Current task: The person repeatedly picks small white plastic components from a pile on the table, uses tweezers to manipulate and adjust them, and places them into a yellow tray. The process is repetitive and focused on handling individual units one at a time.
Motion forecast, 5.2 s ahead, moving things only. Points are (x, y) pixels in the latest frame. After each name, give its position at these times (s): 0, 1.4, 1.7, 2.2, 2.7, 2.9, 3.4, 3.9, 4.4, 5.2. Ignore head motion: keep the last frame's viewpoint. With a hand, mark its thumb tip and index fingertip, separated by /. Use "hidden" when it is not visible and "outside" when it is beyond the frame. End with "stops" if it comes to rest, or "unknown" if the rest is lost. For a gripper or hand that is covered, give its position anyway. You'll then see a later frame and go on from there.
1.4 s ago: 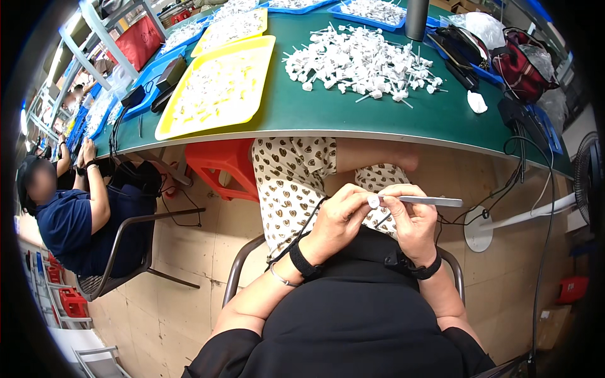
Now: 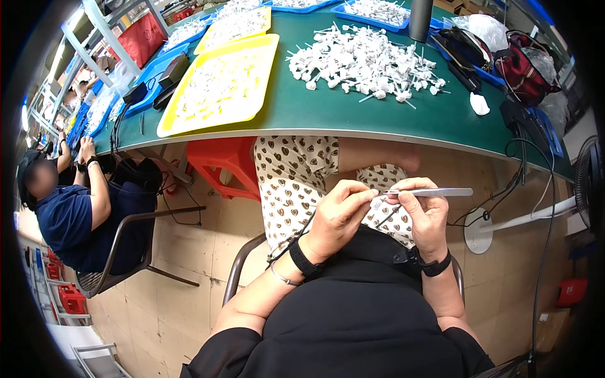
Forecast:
metal tweezers: (428, 192) (437, 189) (439, 188) (430, 191) (423, 195) (423, 199) (424, 203) (426, 200) (426, 199) (425, 206)
white plastic component: hidden hidden (368, 73) (370, 180) (373, 192) (373, 195) (375, 199) stops
left hand: (368, 203)/(375, 192) (378, 94)/(379, 94) (373, 63)/(372, 66) (370, 188)/(371, 177) (376, 196)/(374, 187) (377, 198)/(372, 193) stops
right hand: (400, 194)/(399, 187) (411, 185)/(408, 181) (411, 186)/(408, 181) (409, 191)/(404, 184) (395, 196)/(393, 184) (393, 199)/(394, 186) (391, 200)/(390, 193) (393, 198)/(392, 192) (394, 197)/(391, 192) (389, 200)/(389, 197)

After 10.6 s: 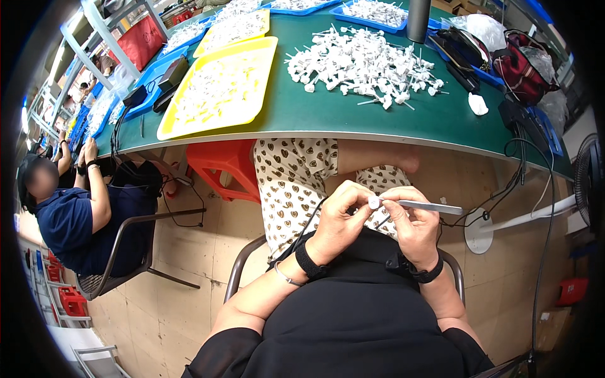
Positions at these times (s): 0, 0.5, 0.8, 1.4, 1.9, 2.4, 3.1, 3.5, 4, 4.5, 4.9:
metal tweezers: (422, 205) (419, 208) (414, 210) (427, 195) (423, 194) (419, 191) (430, 188) (436, 191) (421, 208) (417, 211) (417, 211)
white plastic component: (374, 202) (374, 204) (373, 204) (370, 201) (329, 165) hidden hidden hidden hidden hidden hidden
white plastic component: hidden hidden hidden hidden hidden hidden (323, 48) (376, 192) (371, 200) stops
left hand: (375, 204)/(372, 201) (375, 206)/(372, 202) (374, 206)/(372, 203) (370, 203)/(371, 196) (324, 164)/(323, 153) (278, 90)/(276, 75) (329, 57)/(329, 49) (378, 200)/(380, 186) (369, 206)/(372, 199) stops
right hand: (385, 202)/(385, 198) (383, 204)/(383, 200) (380, 205)/(381, 203) (398, 195)/(396, 187) (395, 192)/(394, 183) (391, 192)/(389, 184) (403, 186)/(401, 177) (414, 193)/(408, 180) (386, 205)/(385, 195) (380, 204)/(382, 197) (380, 204)/(380, 200)

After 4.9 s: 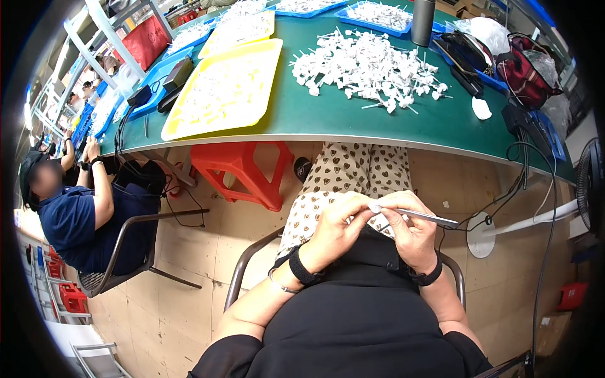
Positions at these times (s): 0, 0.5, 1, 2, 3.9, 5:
metal tweezers: (419, 215) (422, 210) (421, 210) (417, 214) (423, 203) (422, 203)

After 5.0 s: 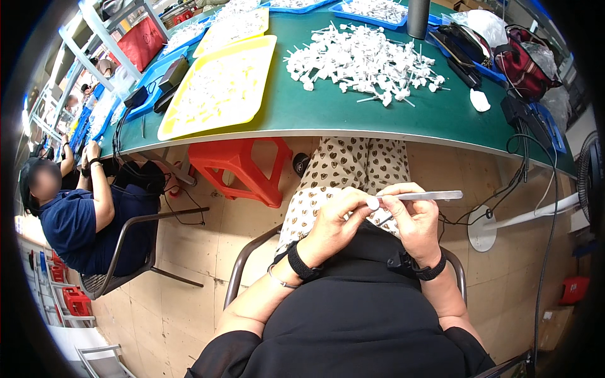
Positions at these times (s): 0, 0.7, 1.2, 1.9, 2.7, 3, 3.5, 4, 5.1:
metal tweezers: (421, 197) (421, 196) (423, 196) (415, 208) (419, 205) (420, 202) (420, 202) (420, 201) (416, 208)

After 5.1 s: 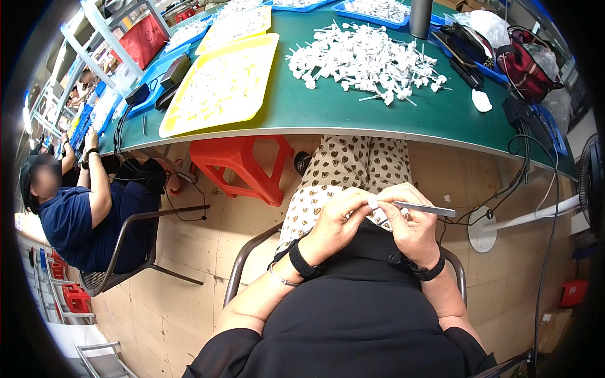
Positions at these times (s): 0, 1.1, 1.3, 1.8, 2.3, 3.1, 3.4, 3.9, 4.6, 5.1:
metal tweezers: (417, 207) (422, 189) (447, 179) (484, 152) (466, 142) (407, 169) (406, 177) (408, 186) (403, 204) (389, 231)
white plastic component: (373, 202) (368, 197) (305, 134) hidden hidden hidden hidden hidden hidden hidden
left hand: (370, 209)/(375, 200) (362, 197)/(368, 184) (305, 135)/(302, 121) (262, 75)/(255, 58) (335, 92)/(346, 86) (362, 194)/(361, 175) (361, 195)/(362, 183) (360, 201)/(361, 192) (358, 201)/(359, 194) (355, 200)/(361, 193)
right hand: (381, 202)/(383, 199) (397, 190)/(395, 180) (428, 175)/(423, 166) (474, 148)/(460, 138) (448, 138)/(438, 132) (392, 171)/(382, 168) (391, 178)/(381, 176) (379, 190)/(375, 180) (368, 199)/(369, 192) (365, 208)/(362, 201)

